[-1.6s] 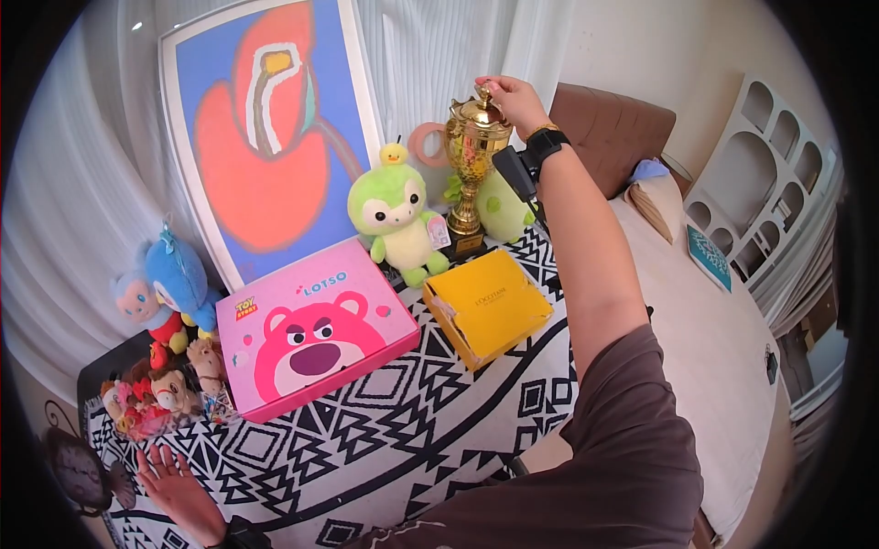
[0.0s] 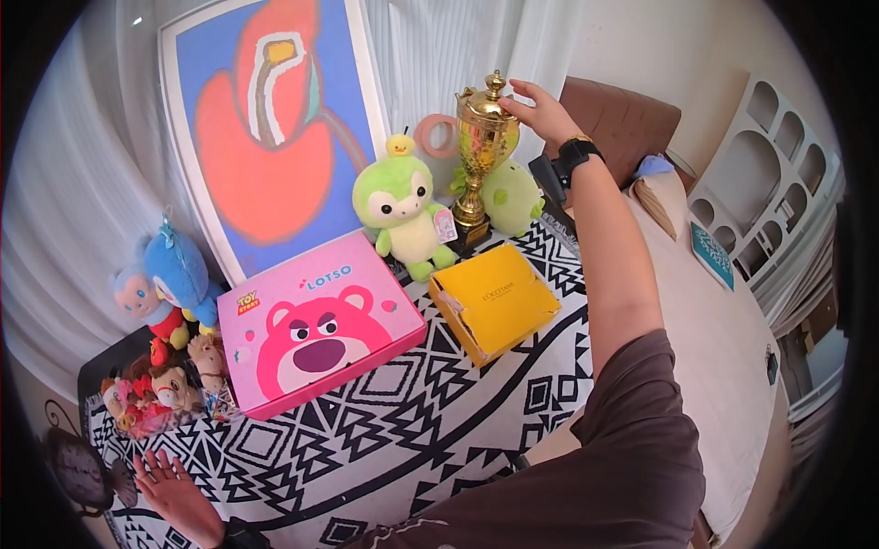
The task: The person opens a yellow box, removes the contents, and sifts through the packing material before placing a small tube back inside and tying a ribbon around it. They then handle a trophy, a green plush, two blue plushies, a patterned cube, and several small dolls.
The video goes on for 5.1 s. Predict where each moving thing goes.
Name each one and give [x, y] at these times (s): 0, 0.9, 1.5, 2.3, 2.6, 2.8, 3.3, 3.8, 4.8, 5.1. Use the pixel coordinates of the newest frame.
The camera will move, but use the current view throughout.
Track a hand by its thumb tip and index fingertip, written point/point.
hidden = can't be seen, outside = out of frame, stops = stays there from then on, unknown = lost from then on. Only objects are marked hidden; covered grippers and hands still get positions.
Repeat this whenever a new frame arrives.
round green plush with leaves: [512, 196] [512, 196] [512, 196] [512, 196] [512, 196] [512, 196] [512, 196] [519, 198] [567, 209] [612, 218]
right hand: [499, 101]/[514, 83] [539, 110]/[510, 114] [534, 105]/[499, 106] [463, 197]/[467, 171] [465, 199]/[475, 176] [465, 200]/[477, 177] [498, 195]/[499, 195] [499, 196]/[514, 170] [548, 218]/[565, 214] [578, 219]/[582, 215]

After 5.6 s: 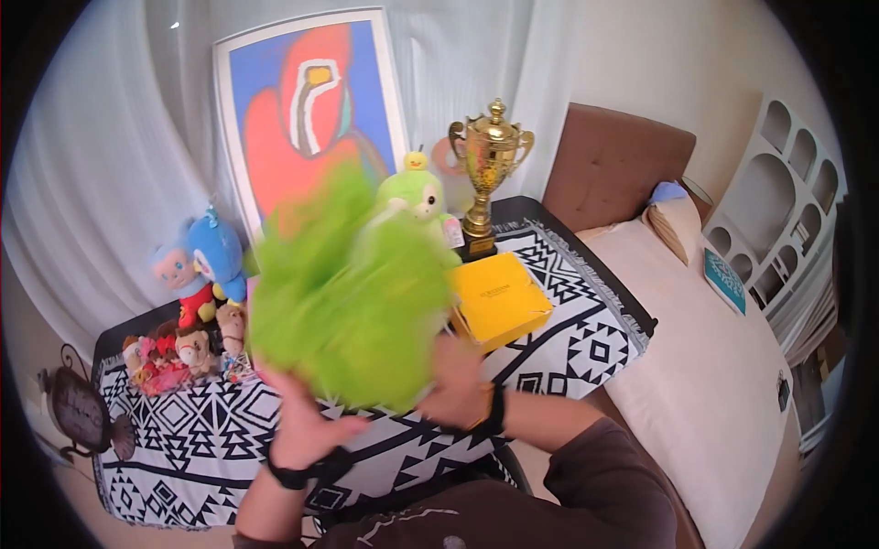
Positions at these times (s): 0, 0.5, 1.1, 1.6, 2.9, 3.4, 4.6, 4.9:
round green plush with leaves: [357, 302] [304, 304] [295, 309] [296, 323] [304, 305] [299, 305] [297, 331] [306, 334]
left hand: [374, 400]/[312, 334] [291, 351]/[274, 325] [256, 348]/[268, 315] [308, 373]/[293, 322] [311, 335]/[295, 306] [265, 326]/[267, 301] [314, 318]/[299, 288] [296, 305]/[287, 287]
right hand: [403, 379]/[407, 359] [320, 398]/[342, 393] [360, 322]/[362, 297] [342, 343]/[338, 295] [336, 310]/[343, 270] [374, 267]/[359, 266] [319, 305]/[325, 270] [335, 282]/[341, 278]

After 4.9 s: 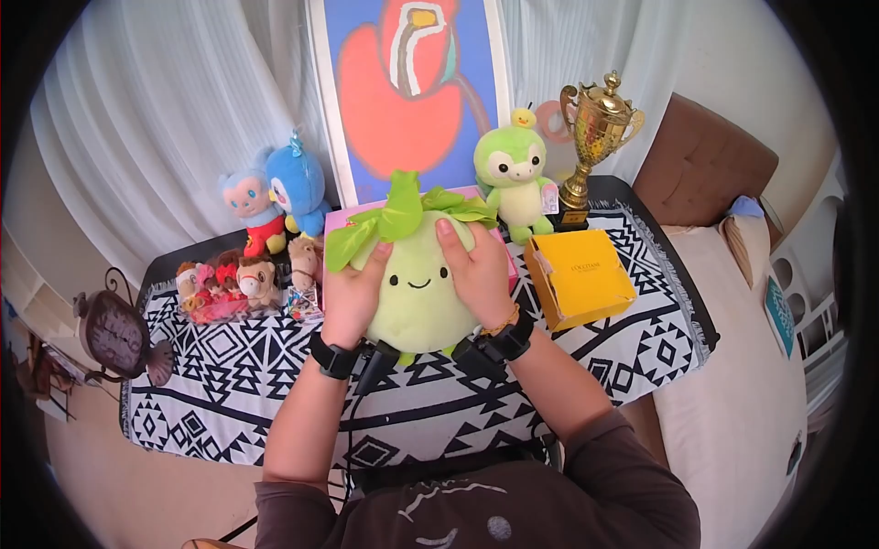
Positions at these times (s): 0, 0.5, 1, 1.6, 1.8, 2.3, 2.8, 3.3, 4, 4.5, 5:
round green plush with leaves: [416, 277] [421, 290] [440, 332] [444, 319] [446, 313] [445, 314] [447, 323] [450, 331] [448, 334] [445, 329] [441, 333]
green animal plush with yellow topper: [515, 177] [515, 177] [515, 177] [513, 172] [506, 171] [507, 172] [508, 172] [517, 111] [675, 193] [617, 172] [599, 181]
left hand: [388, 245]/[380, 225] [349, 246]/[373, 240] [417, 325]/[418, 295] [423, 375]/[401, 308] [423, 372]/[397, 303] [416, 375]/[395, 309] [422, 383]/[408, 321] [425, 387]/[407, 328] [419, 390]/[396, 329] [414, 389]/[397, 340] [409, 394]/[400, 361]
right hand: [440, 226]/[442, 223] [480, 222]/[463, 237] [489, 276]/[467, 279] [510, 174]/[531, 139] [492, 176]/[505, 125] [498, 179]/[520, 145] [503, 180]/[520, 137] [516, 124]/[540, 83] [676, 197]/[704, 175] [609, 179]/[629, 149] [592, 175]/[612, 152]

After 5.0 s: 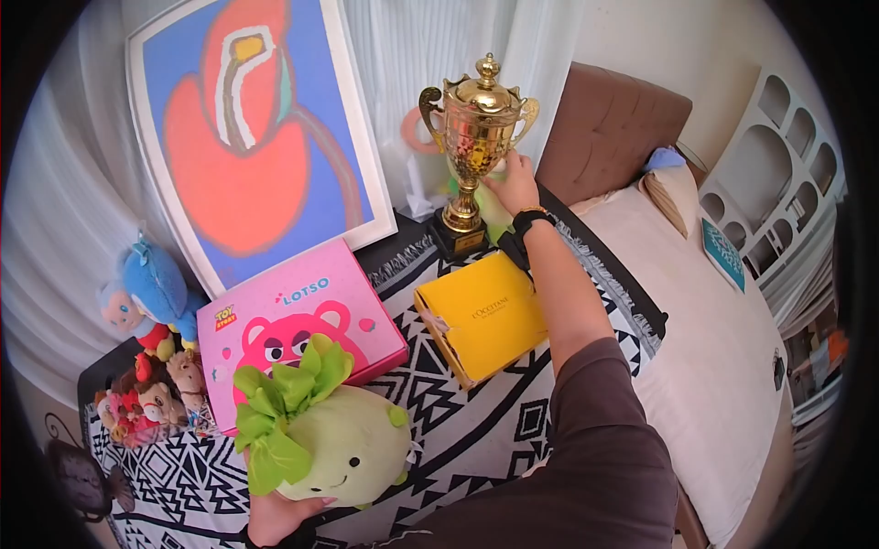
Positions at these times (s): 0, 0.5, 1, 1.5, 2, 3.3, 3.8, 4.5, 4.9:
round green plush with leaves: [338, 436] [323, 441] [379, 214] [406, 225] [403, 229] [397, 240] stops
blue penguin plush: [159, 287] [159, 287] [159, 287] [159, 287] [159, 287] [158, 295] [170, 292] [98, 274] [225, 311]
left hand: [328, 505]/[310, 469] [302, 495]/[278, 462] [359, 243]/[331, 204] [395, 256]/[377, 208] [384, 261]/[374, 212] [145, 277]/[127, 251] [173, 315]/[161, 250] [97, 285]/[70, 215] [95, 281]/[79, 261]
right hand: [482, 184]/[503, 150] [495, 191]/[517, 172] [488, 209]/[478, 206] [457, 222]/[452, 205] [456, 226]/[455, 218] [247, 378]/[237, 357] [283, 365]/[274, 348] [194, 342]/[185, 278] [240, 337]/[247, 281]

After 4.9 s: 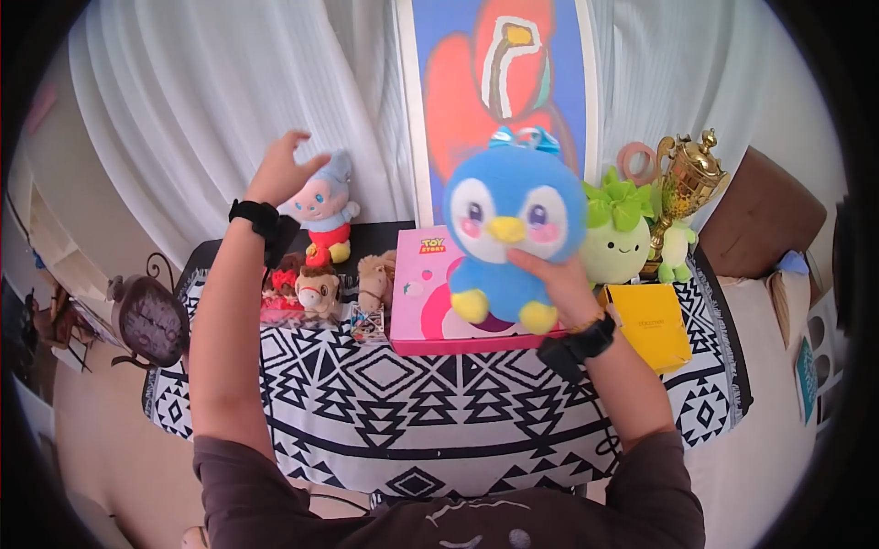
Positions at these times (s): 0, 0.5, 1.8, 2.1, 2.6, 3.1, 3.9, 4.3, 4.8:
blue penguin plush: [511, 231] [541, 268] [563, 362] [593, 398] [593, 398] [593, 398] [543, 362] [296, 177] [306, 189]
pale blue mouse plush with red shorts: [323, 209] [331, 204] [453, 387] [459, 419] [460, 425] [491, 442] [626, 369] [484, 177] [370, 163]
left hand: [324, 156]/[304, 133] [322, 208]/[318, 169] [443, 381]/[440, 326] [431, 420]/[448, 356] [452, 426]/[463, 359] [491, 440]/[502, 376] [541, 367]/[510, 298] [270, 175]/[227, 136] [296, 190]/[273, 164]
right hand: [512, 256]/[523, 218] [550, 301]/[553, 264] [574, 376]/[575, 324] [556, 393]/[572, 357] [513, 389]/[509, 386] [485, 464]/[505, 371] [636, 387]/[645, 332] [488, 181]/[504, 111] [370, 167]/[394, 139]

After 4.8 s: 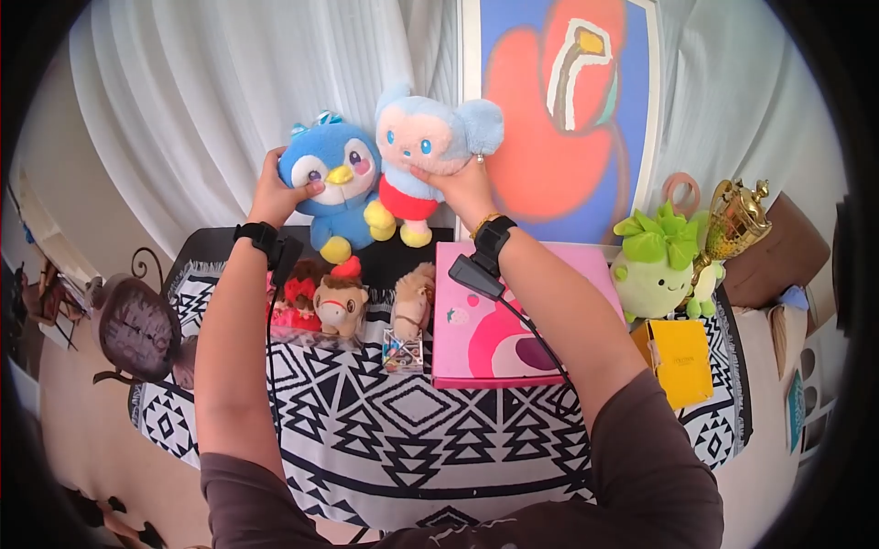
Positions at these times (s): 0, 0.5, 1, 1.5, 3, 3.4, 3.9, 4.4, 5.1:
blue penguin plush: [334, 185] [352, 201] [349, 205] [351, 200] [345, 206] stops
pale blue mouse plush with red shorts: [419, 162] [423, 193] [421, 192] [419, 192] [420, 207] stops
patterned folding cube: [404, 353] [404, 353] [404, 353] [404, 353] [404, 353] [400, 350] [531, 406] [570, 356] [571, 337]
left hand: [319, 184]/[291, 149] [343, 206]/[318, 166] [337, 208]/[318, 170] [336, 206]/[319, 169] [343, 241]/[334, 205] [422, 372]/[387, 350] [545, 458]/[552, 387] [569, 398]/[573, 323] [539, 323]/[532, 285]
right hand: [417, 167]/[446, 136] [417, 209]/[451, 161] [424, 205]/[458, 159] [425, 204]/[456, 159] [486, 258]/[497, 202] [567, 385]/[578, 346] [579, 420]/[553, 366] [597, 382]/[620, 311] [611, 360]/[589, 319]

